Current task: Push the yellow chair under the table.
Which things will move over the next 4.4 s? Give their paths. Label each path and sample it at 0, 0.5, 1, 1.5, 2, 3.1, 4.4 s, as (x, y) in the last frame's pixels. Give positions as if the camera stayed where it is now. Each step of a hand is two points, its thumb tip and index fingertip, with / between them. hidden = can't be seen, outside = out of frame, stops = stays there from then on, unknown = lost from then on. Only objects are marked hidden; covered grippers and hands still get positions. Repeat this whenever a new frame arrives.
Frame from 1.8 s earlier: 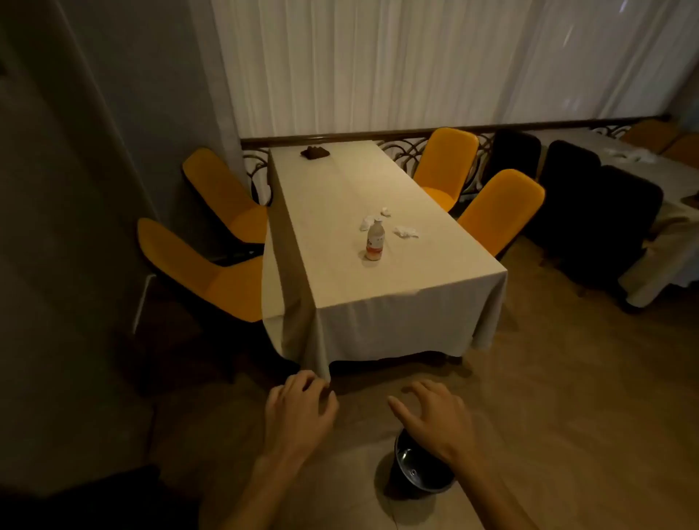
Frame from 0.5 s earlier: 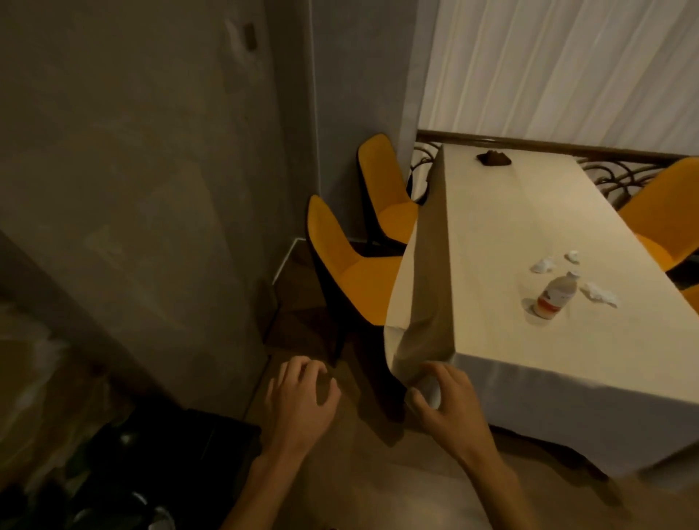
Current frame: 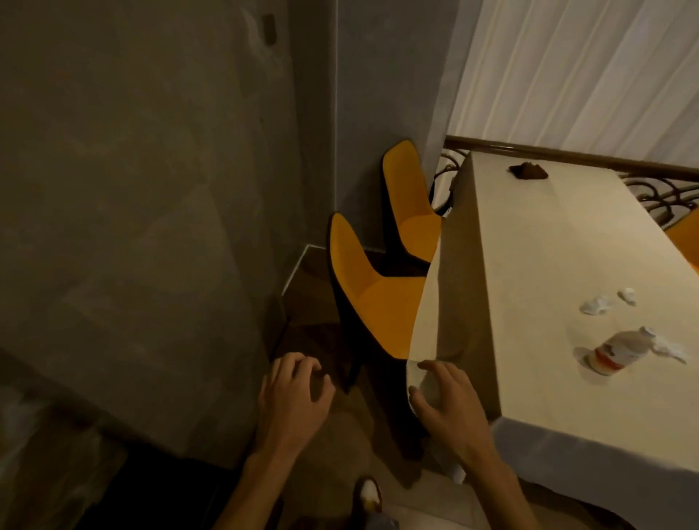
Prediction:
yellow chair with black back: (369, 293) (369, 293) (369, 293) (369, 293) (369, 293) (367, 286) (397, 275)
left hand: (328, 380)/(321, 372) (324, 269)/(319, 267) (340, 223)/(337, 221) (350, 211)/(351, 210) (334, 206)/(335, 213) (334, 221)/(336, 230) (379, 218)/(382, 232)
right hand: (410, 387)/(417, 363) (387, 271)/(395, 260) (393, 231)/(402, 226) (384, 217)/(397, 218) (360, 233)/(370, 233) (332, 235)/(341, 249) (375, 233)/(382, 252)

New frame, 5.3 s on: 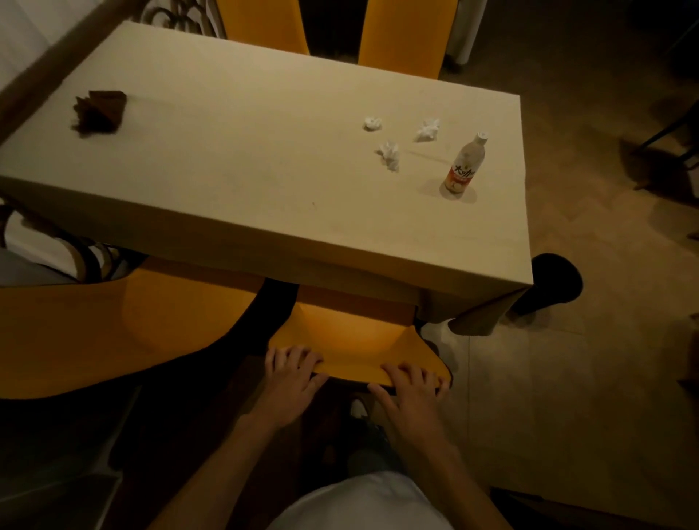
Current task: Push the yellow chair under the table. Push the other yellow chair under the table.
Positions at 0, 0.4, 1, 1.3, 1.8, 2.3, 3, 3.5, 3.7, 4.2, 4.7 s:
yellow chair with black back: (355, 339) (358, 321) (362, 288) (366, 279) (366, 276) (363, 280) (355, 278) stops
left hand: (325, 370)/(320, 361) (325, 341)/(322, 335) (334, 287)/(329, 286) (340, 256)/(335, 256) (343, 248)/(337, 253) (338, 245)/(330, 247) (164, 295)/(170, 293) (1, 349)/(12, 346) outside outside outside
right hand: (378, 381)/(383, 365) (377, 352)/(382, 343) (379, 295)/(385, 297) (384, 264)/(390, 266) (387, 250)/(391, 256) (386, 257)/(389, 256) (233, 280)/(251, 272) (95, 321)/(123, 302) (58, 319)/(85, 300) outside/(39, 283) outside/(33, 294)

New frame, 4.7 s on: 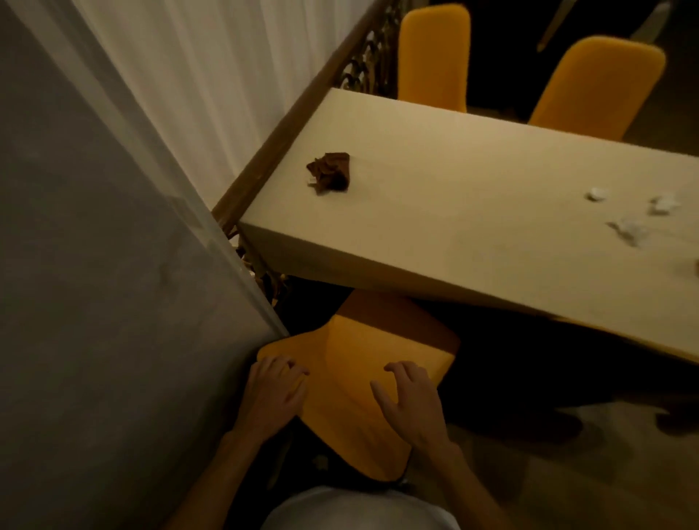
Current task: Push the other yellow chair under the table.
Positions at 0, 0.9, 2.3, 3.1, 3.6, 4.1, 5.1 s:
yellow chair with black back: (349, 380) (356, 382) (408, 336) (410, 322) (432, 317) (434, 313) (433, 311)
left hand: (302, 379)/(305, 377) (290, 391)/(292, 385) (384, 328)/(376, 327) (396, 292)/(387, 293) (429, 277)/(415, 281) (434, 278)/(419, 278) (437, 310)/(430, 307)
right hand: (373, 383)/(382, 369) (316, 433)/(334, 433) (424, 349)/(431, 352) (431, 314)/(439, 318) (469, 288)/(471, 292) (470, 285)/(471, 291) (481, 330)/(488, 335)

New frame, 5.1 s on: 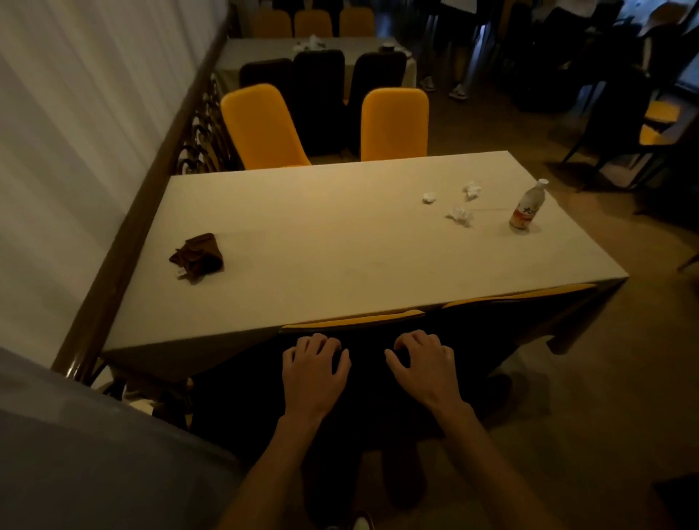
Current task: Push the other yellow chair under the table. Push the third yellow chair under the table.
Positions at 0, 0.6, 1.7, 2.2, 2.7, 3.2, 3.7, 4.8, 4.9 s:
left hand: (344, 351)/(338, 350) (382, 419)/(376, 415) (650, 413)/(630, 404) (686, 347)/(665, 343) outside/(697, 269) outside (678, 184)/(668, 184) (541, 113)/(532, 117) (533, 106)/(524, 111)
right hand: (388, 350)/(397, 350) (416, 432)/(427, 421) outside outside outside outside outside (555, 105)/(548, 104) (547, 99)/(540, 99)

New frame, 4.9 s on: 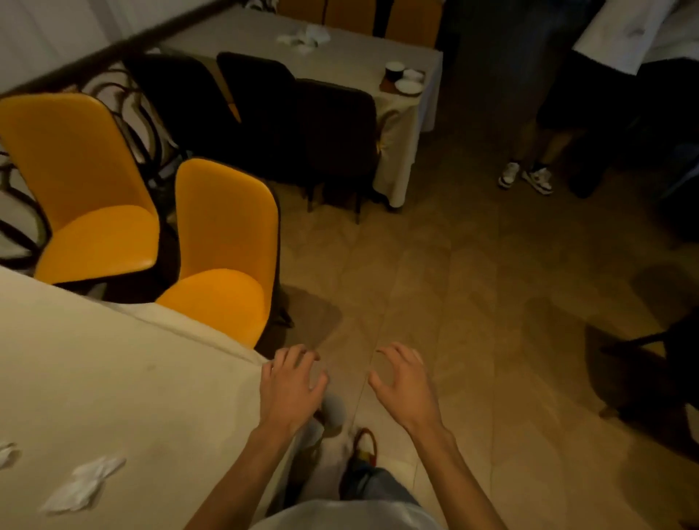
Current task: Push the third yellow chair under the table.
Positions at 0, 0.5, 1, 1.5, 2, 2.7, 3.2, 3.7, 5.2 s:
yellow chair with black back: (222, 264) (222, 264) (222, 264) (222, 264) (222, 264) (226, 252) (227, 259) (215, 273) (180, 344)
left hand: (321, 372)/(315, 363) (318, 256)/(313, 256) (279, 177)/(274, 183) (241, 161)/(234, 170) (247, 160)/(245, 173) (244, 172)/(243, 184) (243, 174)/(247, 187) (223, 181)/(227, 197) (156, 256)/(163, 276)
right hand: (370, 370)/(377, 349) (357, 247)/(359, 237) (306, 157)/(305, 157) (251, 137)/(244, 140) (227, 132)/(216, 142) (212, 154)/(209, 170) (217, 161)/(212, 174) (195, 169)/(193, 184) (124, 245)/(119, 263)

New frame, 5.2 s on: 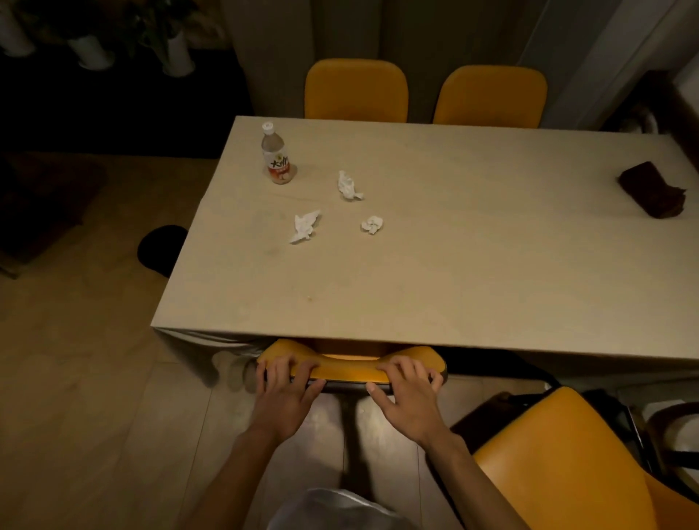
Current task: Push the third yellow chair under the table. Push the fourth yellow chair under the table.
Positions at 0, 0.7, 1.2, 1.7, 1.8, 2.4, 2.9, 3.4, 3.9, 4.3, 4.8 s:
yellow chair with black back: (352, 366) (349, 358) (344, 352) stops
yellow chair with black back: (584, 475) (584, 475) (584, 475) (584, 475) (584, 475) (584, 475) (584, 475) (584, 475) (584, 475) outside outside
left hand: (317, 380)/(313, 369) (315, 372)/(308, 359) (335, 462)/(326, 456) outside outside outside outside outside outside outside outside
right hand: (370, 385)/(378, 371) (373, 377)/(380, 364) (413, 465)/(420, 450) outside outside outside outside outside outside outside outside

